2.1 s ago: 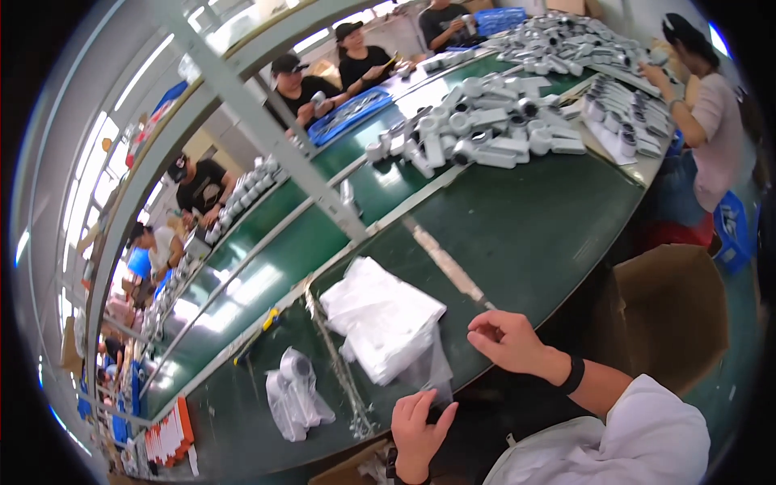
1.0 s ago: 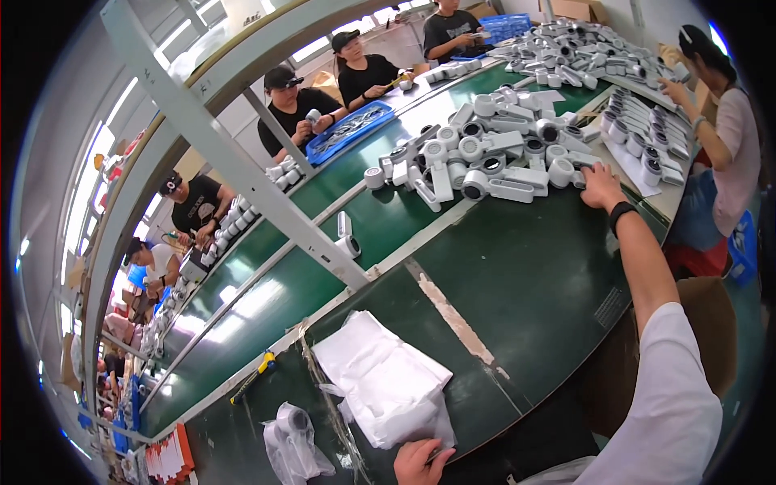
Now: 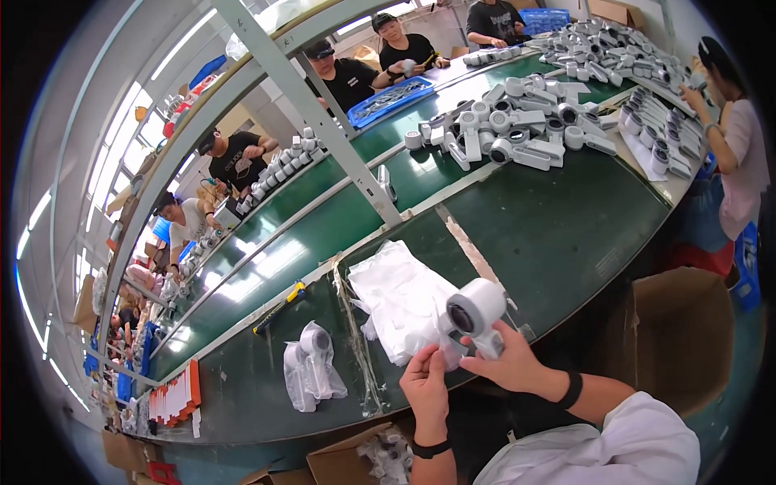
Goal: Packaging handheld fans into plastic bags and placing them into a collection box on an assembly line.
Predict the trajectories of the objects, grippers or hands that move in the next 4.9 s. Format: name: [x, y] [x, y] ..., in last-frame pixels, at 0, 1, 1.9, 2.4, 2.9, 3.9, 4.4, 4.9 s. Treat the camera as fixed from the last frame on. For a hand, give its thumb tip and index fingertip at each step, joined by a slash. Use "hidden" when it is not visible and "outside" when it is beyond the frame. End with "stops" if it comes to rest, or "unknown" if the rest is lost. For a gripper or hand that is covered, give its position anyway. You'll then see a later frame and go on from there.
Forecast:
white handheld fan: [480, 318] [486, 299] [470, 313] [487, 314] [479, 381] [466, 352] [463, 336] [465, 325]
clear plastic bag: [434, 341] [441, 347] [450, 344] [439, 352] [448, 349] [445, 344] [463, 334] [463, 327]
left hand: [436, 353]/[433, 344] [440, 356]/[431, 350] [449, 362]/[446, 354] [418, 361]/[420, 356] [448, 366]/[447, 360] [460, 374]/[453, 371] [482, 384]/[482, 379] [452, 376]/[450, 376]
right hand: [463, 362]/[471, 333] [460, 339]/[468, 320] [453, 357]/[460, 331] [476, 353]/[479, 333] [503, 393]/[481, 349] [475, 369]/[473, 333] [475, 353]/[477, 317] [479, 333]/[475, 330]

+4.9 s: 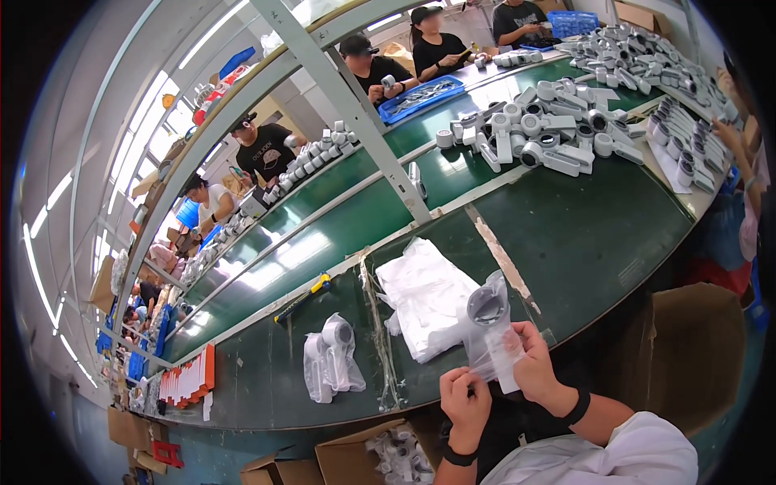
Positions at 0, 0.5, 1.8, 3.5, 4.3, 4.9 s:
white handheld fan: [493, 325] [477, 344] [306, 368] stops
clear plastic bag: [490, 327] [476, 344] [303, 369] stops
white handheld fan: [548, 159] [548, 159] [548, 159] [546, 215] [511, 318] [502, 341]
left hand: [474, 375]/[472, 376] [485, 385]/[478, 367] [298, 392]/[287, 390] [449, 335]/[441, 328] [429, 319]/[426, 317] [434, 322]/[433, 319]
right hand: [505, 334]/[501, 331] [490, 349]/[490, 343] [485, 355]/[487, 350] [553, 245]/[543, 224] [509, 350]/[508, 331] [502, 371]/[500, 352]

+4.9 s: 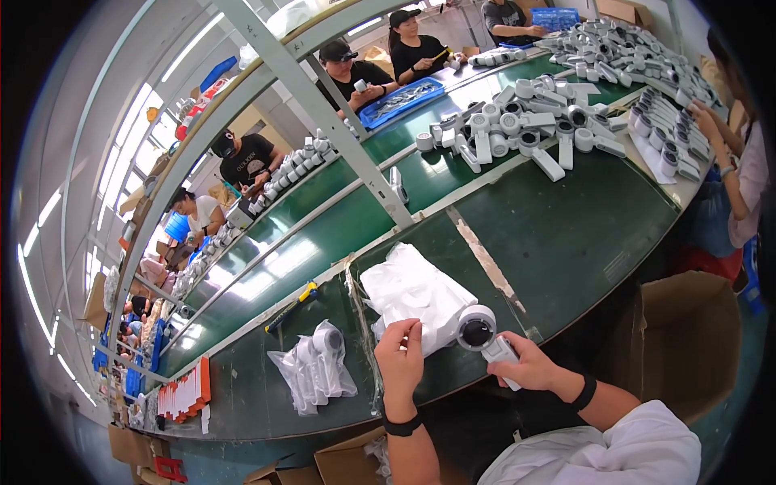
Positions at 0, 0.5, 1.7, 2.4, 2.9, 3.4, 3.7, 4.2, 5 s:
white handheld fan: [486, 341] [464, 375] [461, 363] [459, 358] [470, 338] [439, 350] [393, 369] [269, 396] [289, 381]
clear plastic bag: [430, 327] [435, 331] [438, 336] [440, 339] [470, 338] [441, 349] [404, 368] [267, 395] [287, 382]
left hand: [419, 325]/[418, 322] [432, 336]/[433, 334] [428, 343]/[427, 342] [431, 351]/[431, 351] [496, 390]/[497, 384] [463, 378]/[456, 357] [415, 396]/[412, 379] [287, 418]/[273, 419] [387, 377]/[386, 374]
right hand: [490, 370]/[487, 351] [484, 391]/[468, 341] [482, 379]/[465, 337] [478, 374]/[464, 336] [475, 349]/[478, 309] [472, 346]/[471, 335] [471, 366]/[465, 360] [475, 360]/[475, 354] [513, 304]/[511, 292]

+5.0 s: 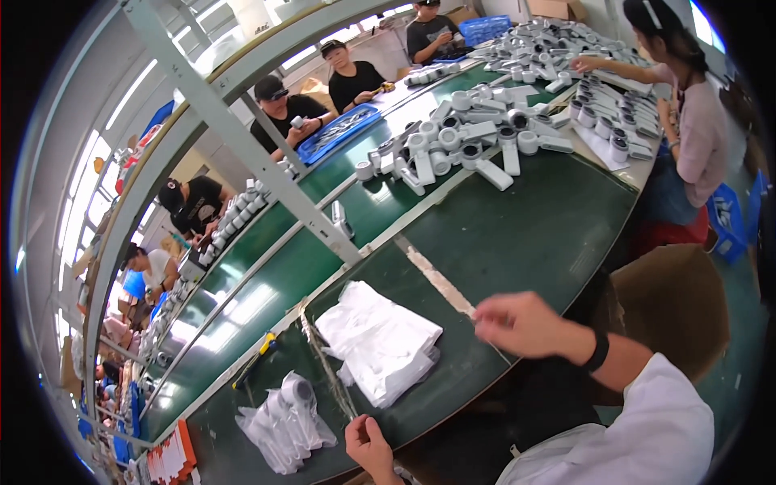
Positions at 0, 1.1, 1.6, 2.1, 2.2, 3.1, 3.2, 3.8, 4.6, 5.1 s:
white handheld fan: [485, 166] [495, 188] [484, 301] [487, 301] [487, 301] [474, 318] [480, 314] [493, 355] [466, 415] [449, 365]
clear plastic bag: hidden [405, 375] [405, 365] [404, 364] [407, 367] [423, 382] [428, 383] [445, 386] [423, 385] [439, 362]
left hand: [365, 419]/[364, 417] [390, 399]/[380, 394] [399, 370]/[392, 365] [378, 363]/[376, 361] [390, 368]/[390, 366] [405, 386]/[405, 380] [404, 386]/[401, 378] [427, 381]/[429, 375] [436, 400]/[440, 391] [474, 395]/[472, 385]
right hand: [481, 328]/[477, 316] [507, 237]/[491, 225] [482, 357]/[474, 341] [484, 358]/[476, 342] [482, 358]/[475, 339] [457, 369]/[461, 352] [461, 365]/[465, 348] [507, 388]/[496, 355] [501, 411]/[461, 379] [473, 386]/[462, 339]

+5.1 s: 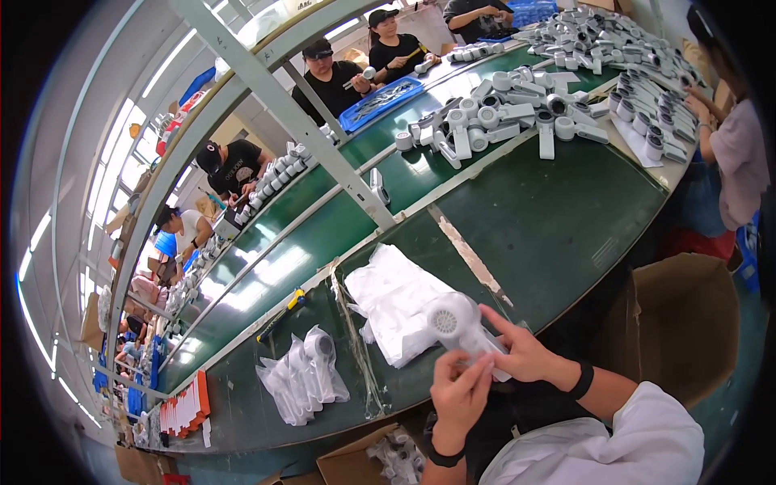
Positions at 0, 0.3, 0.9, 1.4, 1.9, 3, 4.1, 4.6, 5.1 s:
white handheld fan: [464, 331] [469, 321] [453, 330] [418, 344] [275, 408] [274, 403] hidden hidden hidden
clear plastic bag: [456, 329] [465, 321] [454, 329] [428, 346] [277, 409] [273, 405] hidden hidden hidden
left hand: [484, 365]/[484, 354] [486, 371]/[485, 363] [458, 367]/[453, 348] [438, 379]/[438, 355] [307, 432]/[291, 429] [324, 378]/[293, 375] [329, 385]/[301, 379] [328, 384]/[302, 378] [329, 389]/[305, 384]
right hand: [485, 357]/[481, 311] [481, 350]/[481, 306] [466, 359]/[467, 326] [481, 341]/[478, 335] [477, 352]/[473, 347] [484, 344]/[483, 342] unknown

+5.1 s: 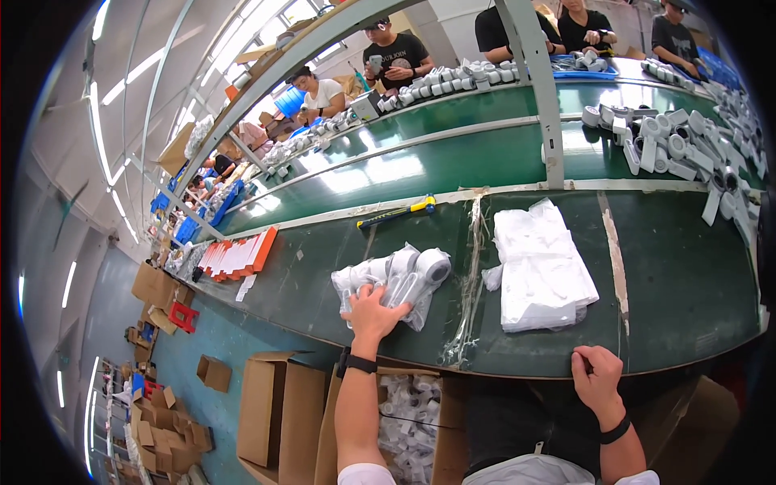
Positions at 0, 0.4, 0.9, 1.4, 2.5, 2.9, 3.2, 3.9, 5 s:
bunch of bagged fans: [392, 285] [386, 288] [338, 315] [305, 440] [375, 456] [377, 446] [377, 446] hidden hidden
left hand: [408, 308]/[383, 289] [405, 313]/[381, 297] [368, 343]/[340, 330] [349, 456]/[326, 459] [391, 471]/[397, 480] [384, 467]/[385, 466] [329, 459]/[330, 457] [451, 332]/[452, 327] [421, 345]/[416, 345]

